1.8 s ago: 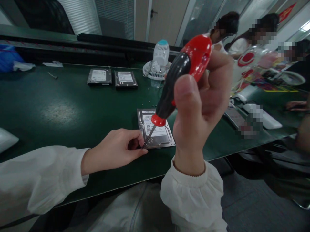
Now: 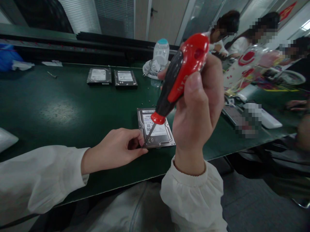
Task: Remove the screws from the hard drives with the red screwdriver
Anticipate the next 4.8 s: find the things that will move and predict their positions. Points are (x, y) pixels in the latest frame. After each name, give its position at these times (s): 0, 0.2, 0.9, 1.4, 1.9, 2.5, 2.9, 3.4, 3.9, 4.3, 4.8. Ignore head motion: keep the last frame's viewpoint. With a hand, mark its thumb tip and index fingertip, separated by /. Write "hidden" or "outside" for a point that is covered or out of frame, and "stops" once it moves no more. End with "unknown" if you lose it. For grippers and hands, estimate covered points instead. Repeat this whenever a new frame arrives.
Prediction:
red and black screwdriver: (176, 80) (175, 72) (189, 81) (178, 84) (178, 85) (176, 85) (181, 87) (184, 72) (176, 83) (179, 84) (174, 74)
right hand: (186, 79)/(185, 58) (171, 85)/(188, 56) (167, 81)/(199, 51) (189, 81)/(190, 59) (185, 79)/(189, 55) (183, 78)/(194, 64) (192, 74)/(178, 76) (172, 80)/(202, 62) (192, 76)/(202, 46) (182, 79)/(195, 49) (172, 84)/(193, 48)

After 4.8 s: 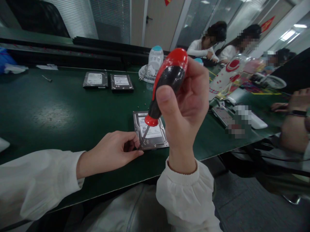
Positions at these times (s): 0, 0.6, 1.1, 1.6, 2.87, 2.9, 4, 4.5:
red and black screwdriver: (164, 82) (171, 85) (166, 91) (168, 93) (166, 92) (166, 92) (211, 110) (209, 132)
left hand: (142, 152)/(133, 152) (142, 152)/(133, 152) (142, 152)/(133, 152) (142, 151)/(133, 151) (142, 152)/(133, 152) (142, 152)/(133, 152) (143, 152)/(135, 153) (139, 119)/(134, 121)
right hand: (162, 91)/(179, 61) (151, 91)/(179, 61) (175, 85)/(180, 63) (180, 85)/(185, 66) (179, 87)/(177, 63) (176, 86)/(176, 63) (237, 92)/(226, 83) (231, 124)/(221, 119)

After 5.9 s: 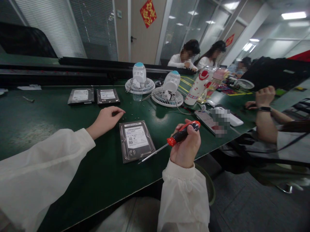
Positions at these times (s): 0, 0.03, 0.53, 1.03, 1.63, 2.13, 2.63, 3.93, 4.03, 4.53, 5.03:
red and black screwdriver: (179, 136) (179, 136) (186, 131) (148, 83) (137, 98) (137, 98) (138, 99) (135, 92) (133, 95) (130, 92) (130, 94)
left hand: (122, 113)/(125, 113) (121, 111)/(124, 112) (115, 118)/(121, 123) (122, 142)/(123, 139) (123, 140)/(124, 140) stops
right hand: (193, 121)/(185, 121) (193, 120)/(185, 121) (204, 118)/(201, 125) (158, 57)/(158, 51) (142, 85)/(145, 69) (142, 85)/(145, 69) (142, 84)/(146, 72) (124, 92)/(145, 73) (128, 91)/(144, 78) (125, 94)/(134, 74) (128, 94)/(139, 72)

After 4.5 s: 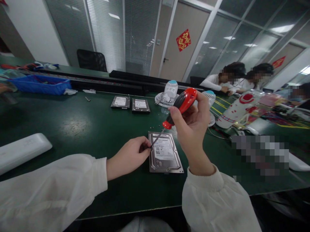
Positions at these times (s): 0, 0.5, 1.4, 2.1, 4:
red and black screwdriver: (176, 108) (176, 110) (163, 101) (165, 108) (166, 109)
right hand: (170, 109)/(184, 93) (174, 109)/(190, 92) (160, 90)/(167, 89) (161, 100)/(163, 101) (168, 104)/(164, 93)

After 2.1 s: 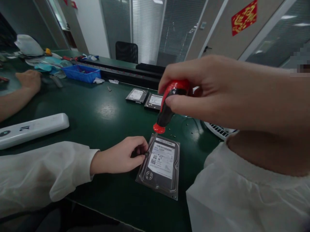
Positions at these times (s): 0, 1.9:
right hand: (161, 101)/(167, 102) (171, 108)/(175, 91)

